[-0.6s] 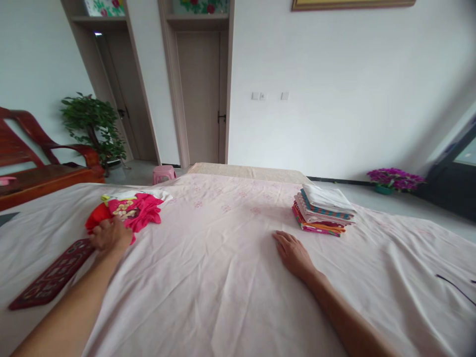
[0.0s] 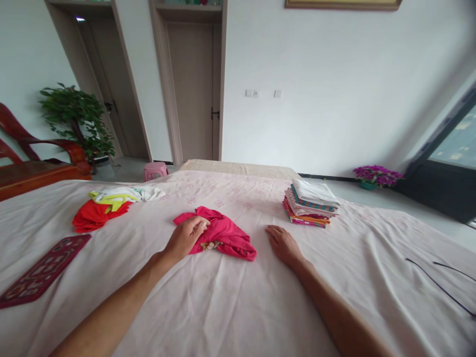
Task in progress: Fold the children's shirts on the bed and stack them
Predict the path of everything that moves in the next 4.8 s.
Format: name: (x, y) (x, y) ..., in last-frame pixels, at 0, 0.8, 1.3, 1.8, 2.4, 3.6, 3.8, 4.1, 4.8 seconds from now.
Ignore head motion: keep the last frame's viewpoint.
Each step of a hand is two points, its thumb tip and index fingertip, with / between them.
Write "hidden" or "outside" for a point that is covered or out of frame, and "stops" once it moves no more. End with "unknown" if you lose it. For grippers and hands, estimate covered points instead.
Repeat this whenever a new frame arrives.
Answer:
pink children's T-shirt with cartoon print: (217, 234) (219, 234) (220, 235) (221, 237) (221, 238) (222, 239) (222, 240) (222, 242) (224, 245)
left hand: (202, 224)/(208, 224) (203, 238)/(203, 234) (204, 237)/(203, 235) (226, 256)/(233, 249) (217, 253)/(224, 252) (221, 248)/(215, 256) (221, 249)/(213, 259) (221, 254)/(212, 265) (207, 237)/(207, 234)
right hand: (272, 237)/(265, 230) (270, 239)/(264, 233) (271, 239)/(264, 234) (267, 245)/(258, 243) stops

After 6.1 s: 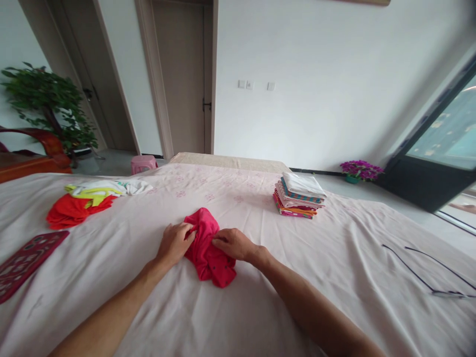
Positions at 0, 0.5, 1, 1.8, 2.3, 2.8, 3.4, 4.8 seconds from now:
pink children's T-shirt with cartoon print: (207, 248) (213, 251) (231, 226) (223, 212) (197, 209) (199, 230) (207, 228) (204, 239)
left hand: (194, 230)/(194, 229) (208, 236)/(212, 234) (216, 237)/(217, 231) unknown
right hand: (217, 239)/(221, 246) (218, 229)/(218, 230) (254, 188)/(254, 192) (281, 180)/(284, 166) (305, 163)/(309, 156) (254, 190)/(258, 181) (267, 236)/(262, 223) (249, 188)/(251, 186)

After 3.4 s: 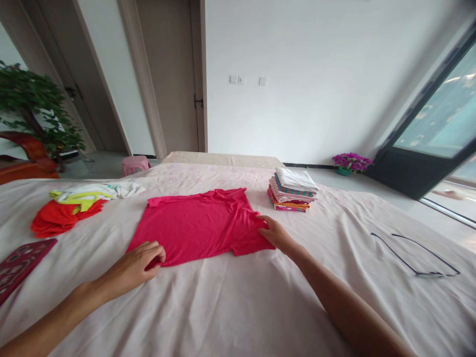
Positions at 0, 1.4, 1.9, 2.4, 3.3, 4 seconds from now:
pink children's T-shirt with cartoon print: (201, 227) (199, 238) (200, 237) (202, 239) (206, 230) (204, 229)
left hand: (155, 267)/(160, 265) (156, 192)/(150, 192) (161, 190)/(158, 191) unknown
right hand: (261, 232)/(256, 219) (243, 185)/(245, 183) (242, 185)/(241, 185) (245, 182)/(244, 181) (246, 202)/(252, 193) (256, 218)/(260, 208)

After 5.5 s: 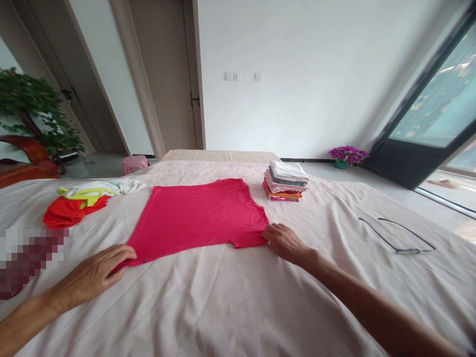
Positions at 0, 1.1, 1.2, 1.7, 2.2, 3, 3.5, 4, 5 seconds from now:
pink children's T-shirt with cartoon print: (199, 216) (199, 208) (199, 208) (199, 207) (203, 214) (203, 217) (202, 220) (200, 215) (200, 223)
left hand: (124, 266)/(136, 258) (147, 208)/(145, 208) (148, 207)/(143, 206) (141, 237)/(148, 233) (147, 234)/(156, 234) unknown
right hand: (269, 239)/(264, 242) (249, 192)/(251, 194) (251, 193)/(252, 192) (260, 216)/(254, 218) (263, 221)/(254, 219) (254, 203)/(251, 200) (243, 188)/(243, 186) (245, 185)/(246, 184) (262, 206)/(250, 199)

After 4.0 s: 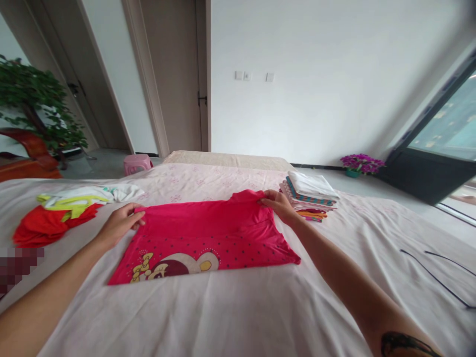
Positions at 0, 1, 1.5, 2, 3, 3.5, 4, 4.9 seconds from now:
pink children's T-shirt with cartoon print: (205, 238) (204, 249) (203, 253) (202, 251) (209, 249) (209, 249) (206, 247) (212, 248)
right hand: (261, 202)/(261, 200) (282, 231)/(267, 221) (290, 238)/(276, 235) (296, 255)/(281, 253) (256, 249)/(255, 230) (264, 247)/(264, 229) (291, 232)/(282, 228) (287, 238)/(280, 230)

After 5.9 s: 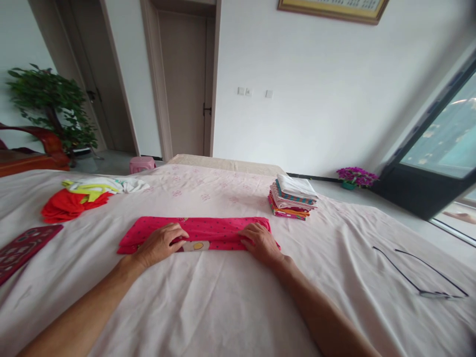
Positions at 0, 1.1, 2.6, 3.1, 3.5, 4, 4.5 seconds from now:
pink children's T-shirt with cartoon print: (202, 233) (202, 233) (206, 234) (222, 233) stops
left hand: (182, 240)/(187, 240) (183, 238)/(187, 222) (163, 217)/(159, 218) (205, 221)/(201, 218) (214, 225)/(212, 221) (211, 229)/(211, 216) (194, 221)/(187, 209)
right hand: (243, 240)/(237, 236) (243, 237)/(243, 223) stops

